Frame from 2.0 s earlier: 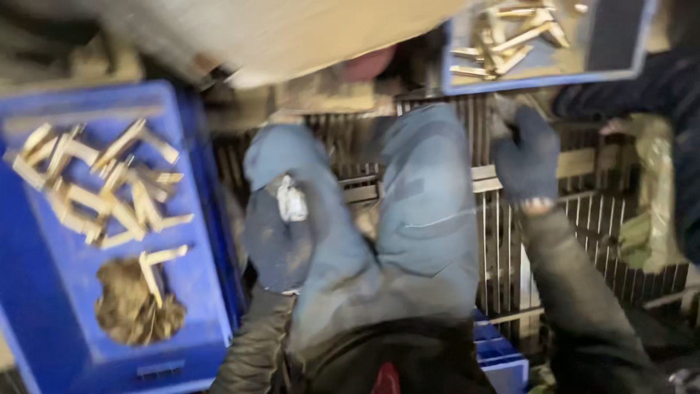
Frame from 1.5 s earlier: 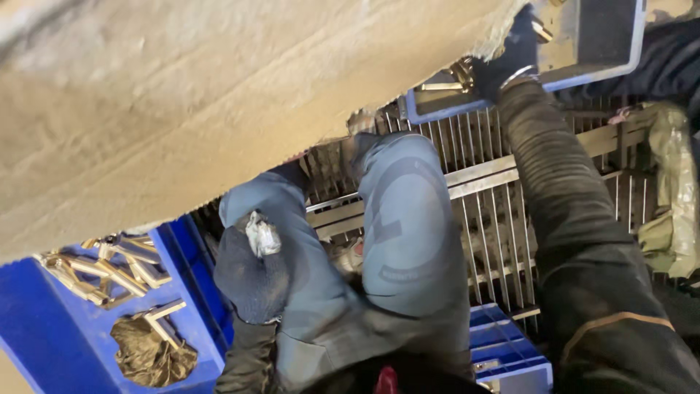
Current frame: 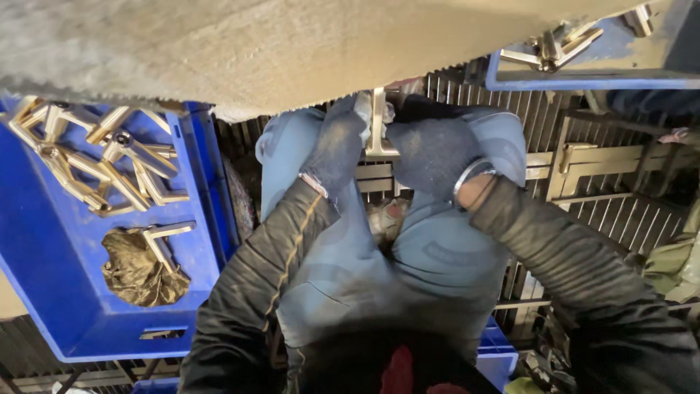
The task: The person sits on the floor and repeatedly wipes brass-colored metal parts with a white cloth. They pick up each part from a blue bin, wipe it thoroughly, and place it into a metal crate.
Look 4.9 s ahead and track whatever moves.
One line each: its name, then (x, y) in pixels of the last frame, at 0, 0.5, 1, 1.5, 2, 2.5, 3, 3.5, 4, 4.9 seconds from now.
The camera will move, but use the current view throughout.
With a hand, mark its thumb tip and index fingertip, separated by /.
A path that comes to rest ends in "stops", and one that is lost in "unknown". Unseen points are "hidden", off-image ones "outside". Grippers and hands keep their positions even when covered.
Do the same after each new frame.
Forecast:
L-shaped brass spout: (377, 131) (379, 138) (392, 204) (391, 124) (386, 133) (381, 144) (404, 248) (385, 110) (386, 166) (387, 316)
small white cloth: (369, 112) (363, 129) (383, 178) (376, 155) (370, 134) (364, 115) (390, 218) hidden hidden (389, 263)
left hand: (367, 113)/(367, 111) (386, 143)/(364, 116) (369, 165)/(391, 155) (395, 128)/(386, 107) (393, 110)/(378, 94) (387, 113)/(390, 103) (378, 198)/(406, 193) (394, 99)/(381, 98) (392, 99)/(381, 102) (385, 258)/(408, 240)
right hand: (405, 160)/(401, 147) (405, 154)/(400, 134) (423, 215)/(414, 191) (402, 130)/(406, 100) (385, 108)/(383, 69) (405, 163)/(409, 147) (431, 273)/(424, 237) (399, 112)/(397, 80) (393, 99)/(403, 64) (387, 365)/(401, 323)

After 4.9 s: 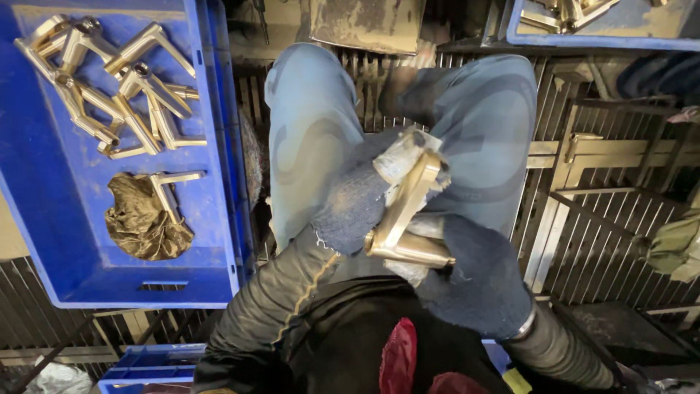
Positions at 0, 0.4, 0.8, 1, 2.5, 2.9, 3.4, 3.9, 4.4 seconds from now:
L-shaped brass spout: (402, 217) (453, 195) (466, 210) (467, 199) hidden hidden hidden (426, 28) hidden
small white cloth: (407, 162) (386, 171) (304, 172) (348, 159) (393, 49) (390, 34) (384, 43) (385, 50) (376, 44)
left hand: (405, 150)/(428, 142) (405, 188)/(394, 157) (300, 161)/(291, 132) (339, 166)/(345, 142) (420, 41)/(408, 20) (412, 40)/(400, 18) (405, 48)/(391, 27) (404, 46)/(388, 23) (398, 35)/(380, 11)
right hand: (399, 267)/(416, 225) (453, 211)/(456, 171) (464, 224)/(475, 191) (465, 221)/(480, 182) (447, 26)/(458, 4) (456, 16)/outside (443, 39)/(445, 14) (454, 30)/(455, 8) (440, 28)/(440, 13)

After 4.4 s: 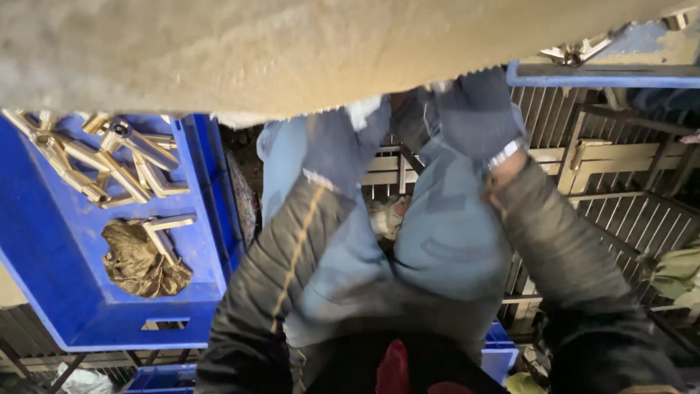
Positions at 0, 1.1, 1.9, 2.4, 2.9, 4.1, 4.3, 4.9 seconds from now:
L-shaped brass spout: hidden (396, 91) (441, 184) (388, 96) hidden (363, 224) (251, 208) (137, 194)
small white cloth: (364, 112) (352, 116) (368, 203) (370, 126) (357, 118) (266, 289) (189, 291) (293, 221)
left hand: (387, 103)/(368, 77) (374, 110)/(354, 83) (361, 201)/(370, 171) (361, 105)/(370, 112) (367, 120)/(353, 107) (268, 287)/(273, 253) (163, 280)/(180, 259) (285, 218)/(291, 204)
right hand: (432, 89)/(433, 71) (431, 100)/(427, 84) (419, 202)/(435, 165) (401, 102)/(404, 81) (394, 93)/(391, 60) (345, 287)/(328, 254) (301, 299)/(303, 247) (500, 195)/(510, 175)

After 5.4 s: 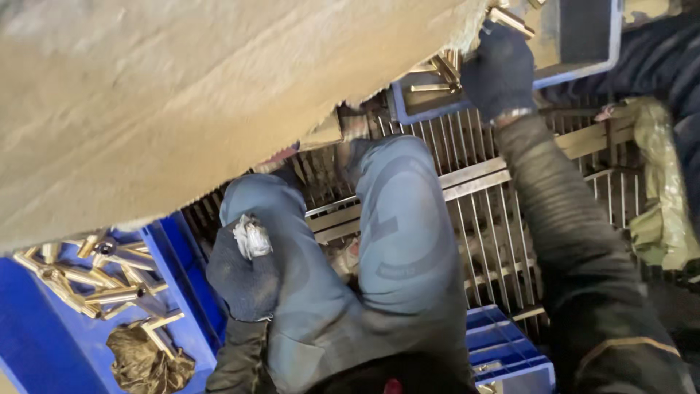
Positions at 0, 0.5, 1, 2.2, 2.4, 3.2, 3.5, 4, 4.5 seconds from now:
L-shaped brass spout: hidden hidden (422, 206) (311, 179) (317, 184) (324, 302) (322, 279) (318, 171) hidden
small white cloth: (253, 238) (244, 229) (229, 246) (301, 167) (314, 176) (303, 267) (314, 250) hidden hidden
left hand: (257, 230)/(248, 218) (247, 222)/(239, 211) (242, 245)/(226, 231) (298, 176)/(301, 166) (306, 189)/(306, 180) (288, 273)/(316, 247) (292, 241)/(317, 219) (332, 170)/(318, 157) (329, 148)/(319, 131)
right hand: (480, 50)/(483, 42) outside (425, 240)/(422, 204) (337, 199)/(332, 190) (336, 205)/(329, 188) (351, 320)/(345, 299) (352, 290)/(344, 273) (327, 182)/(331, 170) (313, 151)/(309, 118)

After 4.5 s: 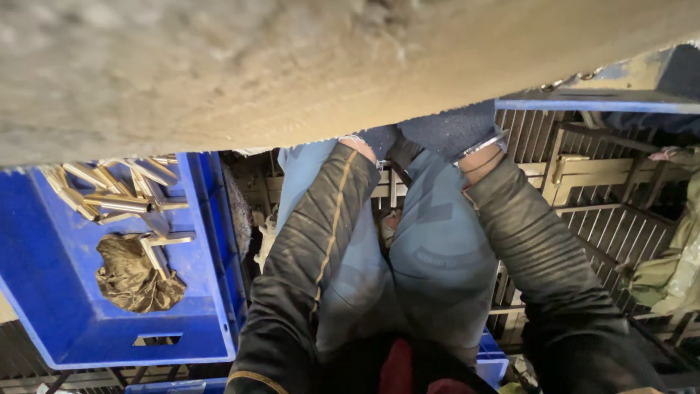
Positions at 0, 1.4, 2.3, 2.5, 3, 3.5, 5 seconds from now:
L-shaped brass spout: hidden (405, 156) (410, 92) (393, 251) outside (450, 356) (445, 111)
small white cloth: hidden (394, 126) (392, 187) (392, 202) (388, 335) (291, 281) (387, 134)
left hand: (404, 102)/(397, 80) (401, 145)/(395, 125) (399, 103)/(401, 101) (390, 174)/(411, 180) (397, 352)/(402, 305) (311, 286)/(304, 254) (395, 133)/(393, 119)
right hand: (396, 101)/(402, 61) (421, 185)/(437, 172) (393, 150)/(412, 110) (391, 284)/(417, 242) outside/(447, 380) (451, 375)/(469, 347) (455, 118)/(478, 91)

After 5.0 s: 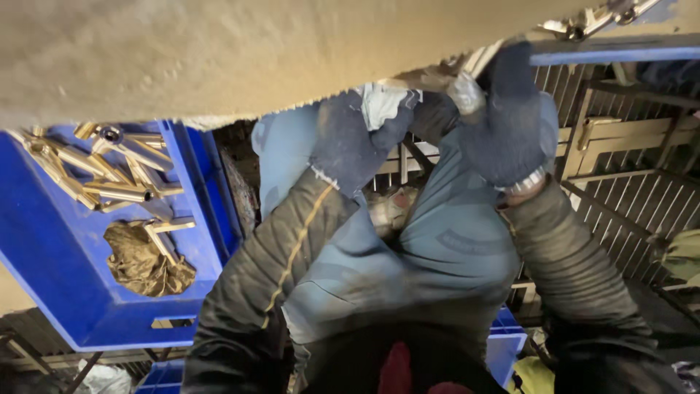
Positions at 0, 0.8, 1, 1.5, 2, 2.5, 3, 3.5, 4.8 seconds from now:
L-shaped brass spout: (448, 74) hidden hidden hidden hidden hidden hidden hidden (442, 181)
small white cloth: (384, 105) (373, 114) (374, 102) (369, 111) (358, 92) (360, 106) (356, 103) (342, 99) (361, 197)
left hand: (392, 104)/(390, 87) (402, 87)/(394, 67) (400, 83)/(390, 63) (392, 83)/(382, 63) (388, 81)/(375, 63) (387, 76)/(373, 59) (377, 83)/(364, 67) (373, 80)/(357, 65) (360, 196)/(364, 166)
right hand: (460, 83)/(488, 49) (450, 81)/(461, 48) (443, 77)/(446, 49) (447, 72)/(451, 51) (440, 78)/(442, 56) (432, 71)/(429, 49) (435, 71)/(434, 48) (427, 87)/(423, 60) (425, 190)/(435, 141)

